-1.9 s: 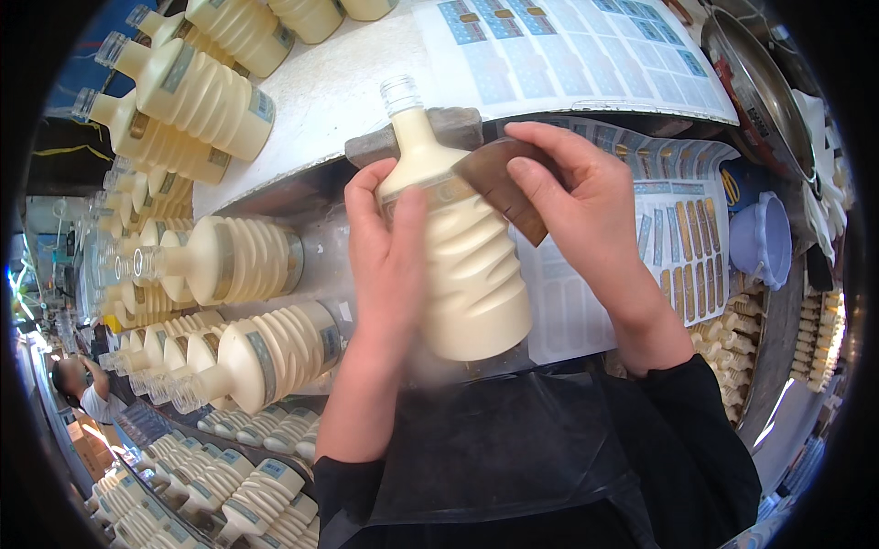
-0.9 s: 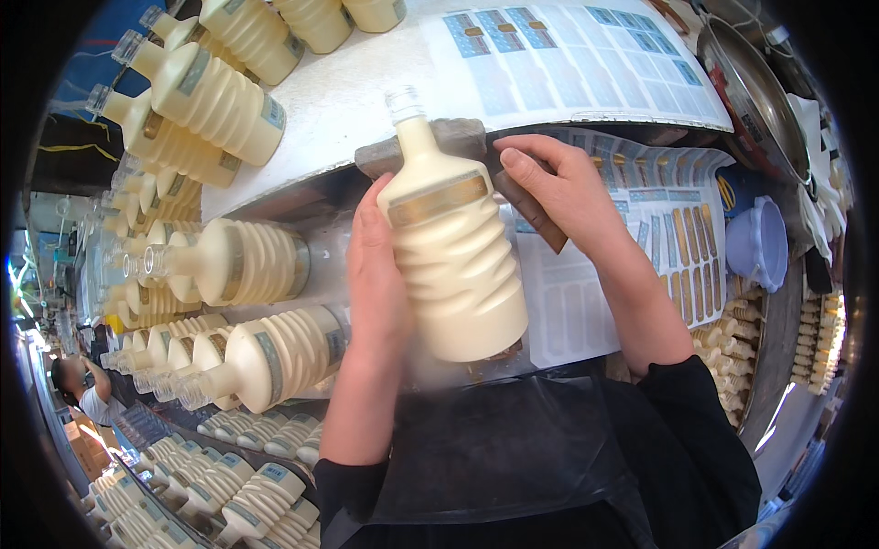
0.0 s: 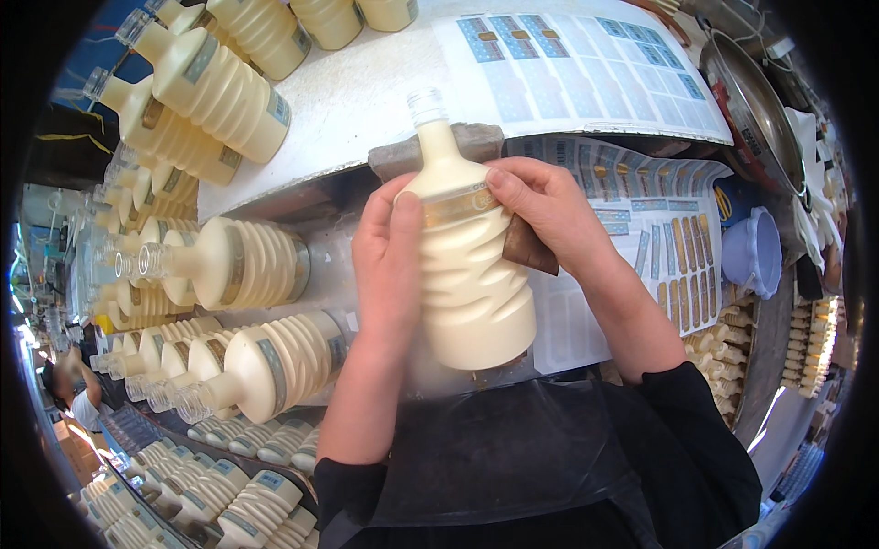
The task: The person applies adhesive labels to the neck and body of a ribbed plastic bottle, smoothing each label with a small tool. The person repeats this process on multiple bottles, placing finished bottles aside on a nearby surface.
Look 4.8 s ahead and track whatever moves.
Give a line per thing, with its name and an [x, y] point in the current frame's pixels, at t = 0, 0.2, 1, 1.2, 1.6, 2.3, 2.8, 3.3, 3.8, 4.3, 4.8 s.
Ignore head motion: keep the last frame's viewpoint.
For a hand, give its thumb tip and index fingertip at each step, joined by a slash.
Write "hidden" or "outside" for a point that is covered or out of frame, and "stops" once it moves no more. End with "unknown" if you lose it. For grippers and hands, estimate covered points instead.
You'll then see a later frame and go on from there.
brown flat scraper: [529, 244] [530, 243] [538, 242] [538, 245] [535, 248] [540, 241] [537, 247] [529, 246] [516, 162] [506, 161] [495, 159]
left hand: [408, 193]/[421, 179] [399, 189]/[420, 177] [382, 196]/[410, 178] [385, 201]/[417, 176] [422, 196]/[426, 180] [465, 228]/[422, 180] [429, 202]/[424, 186] [402, 197]/[411, 182] [394, 202]/[413, 184] [377, 205]/[416, 180] [370, 205]/[415, 180]
right hand: [487, 174]/[473, 181] [488, 173]/[476, 178] [501, 174]/[491, 169] [499, 184]/[491, 170] [490, 193]/[492, 171] [500, 185]/[485, 170] [491, 194]/[485, 173] [503, 174]/[490, 168] [508, 189]/[499, 155] [462, 274]/[448, 262] [455, 254]/[438, 230]

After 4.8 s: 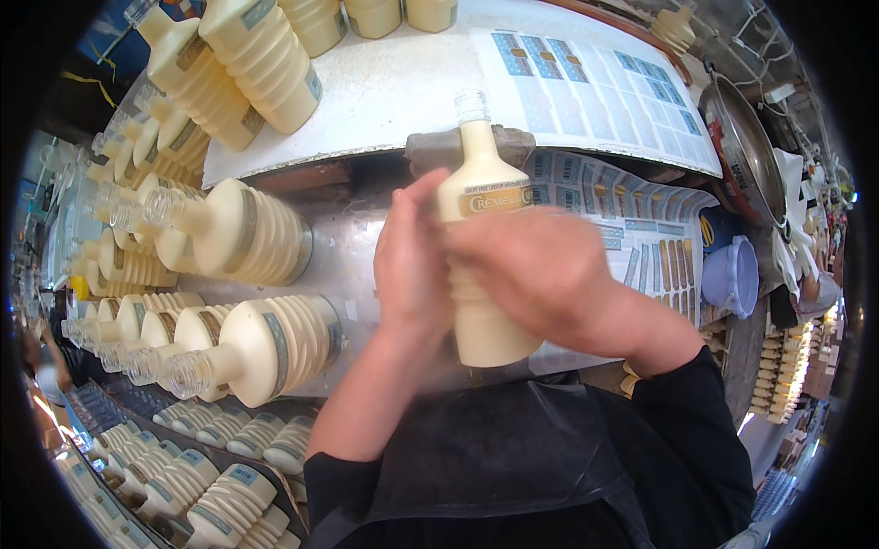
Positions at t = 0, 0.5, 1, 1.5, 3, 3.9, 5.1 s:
cream ribbed bottle with gold band: [489, 250] [494, 251] [487, 252] [487, 249] [477, 248] [475, 216] [463, 245]
brown flat scraper: [528, 161] [519, 158] [478, 140] [516, 142] [543, 149] hidden hidden
left hand: [397, 189]/[441, 172] [431, 195]/[449, 175] [421, 190]/[451, 175] [454, 194]/[431, 173] [468, 249]/[417, 190] [483, 259]/[440, 201] [421, 191]/[431, 177]
right hand: [490, 240]/[480, 214] [528, 139]/[523, 97] [483, 145]/[480, 101] [521, 134]/[521, 92] [545, 147]/[548, 111] [439, 273]/[433, 261] [517, 250]/[521, 234]

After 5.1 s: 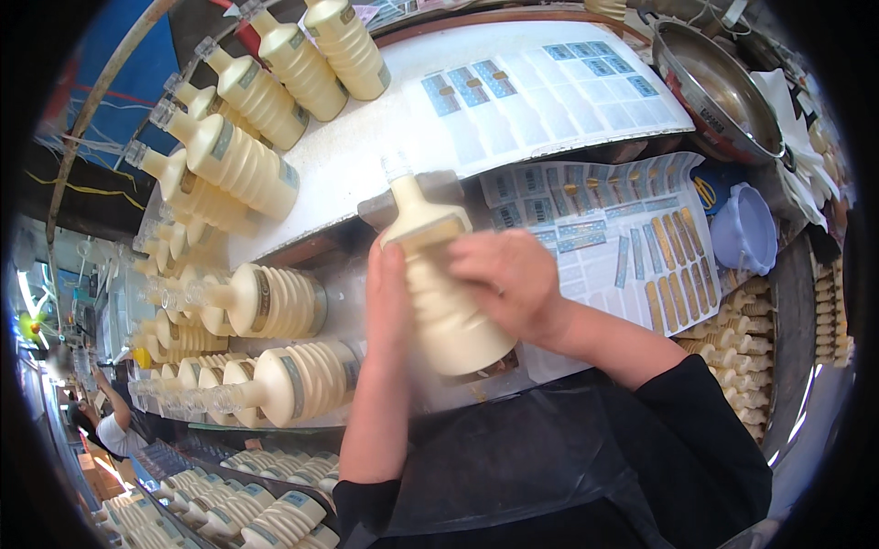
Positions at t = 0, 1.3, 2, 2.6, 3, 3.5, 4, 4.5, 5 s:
cream ribbed bottle with gold band: [439, 277] [434, 284] [433, 285] [439, 267] [444, 257] [441, 269] stops
brown flat scraper: hidden [596, 165] [560, 187] [564, 181] [575, 193] [569, 246] [557, 304] [542, 362] [540, 364]
blue label with gold emblem: [494, 78] [494, 78] [502, 83] [513, 100] [536, 122] [460, 338] [466, 330] stops
left hand: [387, 242]/[402, 226] [435, 314]/[375, 261] [435, 314]/[383, 273] [460, 332]/[396, 295] [467, 328]/[404, 288] [452, 349]/[407, 297] [437, 337]/[408, 299] stops
right hand: [470, 273]/[459, 261] [576, 106]/[573, 83] [556, 159]/[538, 134] [540, 130]/[533, 125] [551, 149]/[552, 140] [520, 337]/[501, 340] [525, 319]/[497, 326] [492, 311]/[486, 293] [497, 311]/[487, 291]

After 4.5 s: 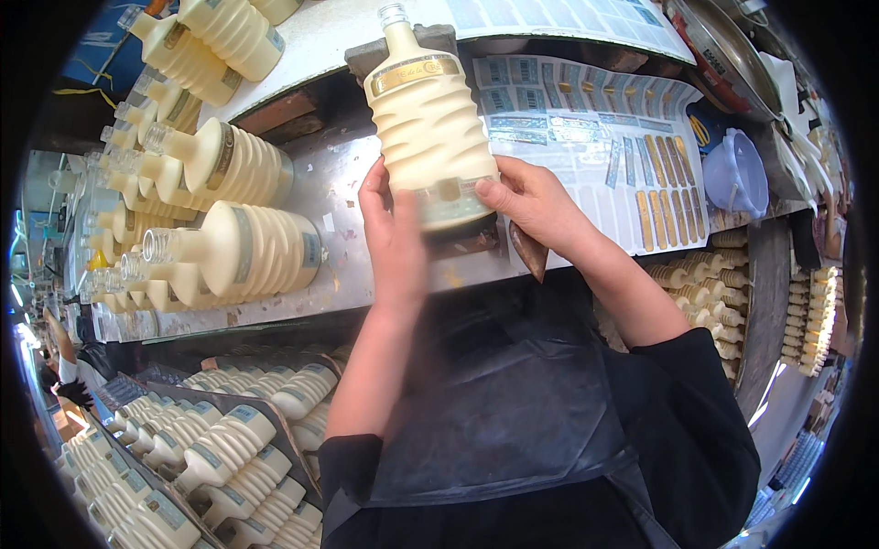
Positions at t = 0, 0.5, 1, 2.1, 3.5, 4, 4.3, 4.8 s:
brown flat scraper: [529, 248] [527, 249] [528, 250] [522, 258] [542, 237] [539, 232] [549, 244] [531, 254]
blue label with gold emblem: [448, 200] [451, 201] [453, 200] [451, 200] [455, 195] [471, 196] [449, 202] [435, 205]
left hand: [407, 187]/[385, 160] [410, 192]/[387, 158] [424, 191]/[388, 161] [411, 197]/[384, 166] [409, 205]/[388, 171] [470, 221]/[402, 170] [447, 225]/[385, 174] [420, 226]/[374, 178]
right hand: [479, 178]/[471, 169] [485, 177]/[472, 165] [483, 180]/[471, 167] [469, 200]/[479, 170] [504, 164]/[483, 163] [515, 157]/[491, 175] [513, 177]/[484, 164] [501, 191]/[471, 165]

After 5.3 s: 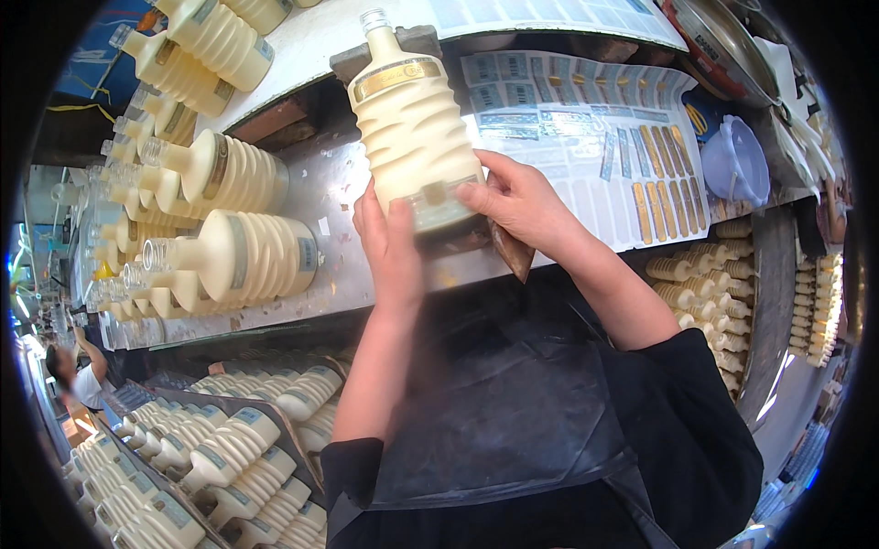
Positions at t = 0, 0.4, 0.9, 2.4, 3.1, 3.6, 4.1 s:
brown flat scraper: [512, 250] [514, 249] [485, 161] [440, 220] [464, 214] [481, 210] [502, 209]
blue label with gold emblem: [438, 203] [439, 203] [442, 203] [446, 197] [460, 187] [437, 201] [442, 201]
left hand: [397, 200]/[382, 172] [400, 199]/[385, 173] [409, 198]/[372, 172] [436, 222]/[380, 177] [438, 217]/[391, 175] [433, 227]/[379, 181] [390, 199]/[375, 174]
right hand: [457, 190]/[461, 161] [462, 188]/[462, 159] [487, 162]/[475, 142] [481, 227]/[466, 229] [446, 272]/[435, 262] [486, 194]/[491, 166] [507, 190]/[511, 172]

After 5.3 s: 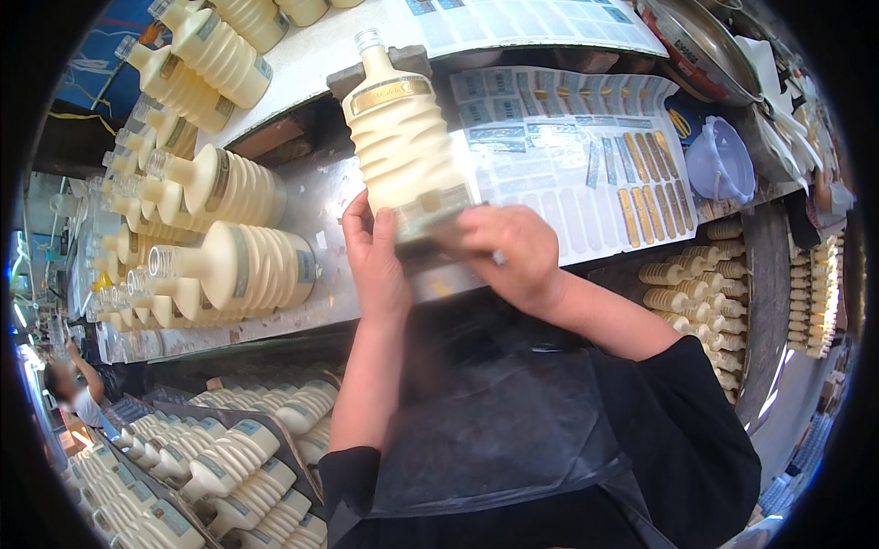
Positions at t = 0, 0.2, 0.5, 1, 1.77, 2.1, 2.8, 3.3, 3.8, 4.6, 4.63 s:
brown flat scraper: [453, 236] [435, 216] [400, 237] [442, 221] [492, 204] [469, 224] [475, 223] hidden hidden [441, 93] [432, 94]
left hand: [383, 209]/[371, 189] [379, 210]/[372, 191] [367, 216]/[374, 197] [340, 227]/[376, 196] [378, 209]/[363, 184] [392, 214]/[362, 188] [387, 211]/[372, 185] [366, 210]/[378, 182] [343, 214]/[379, 181] [438, 235]/[360, 187] [436, 234]/[357, 188]
right hand: [467, 237]/[471, 226] [462, 241]/[446, 228] [423, 269]/[399, 252] [412, 259]/[401, 248] [494, 193]/[497, 176] [474, 203]/[475, 187] [480, 204]/[481, 186] [440, 281]/[422, 268] [416, 134]/[390, 120] [445, 83]/[445, 68] [439, 83]/[439, 67]

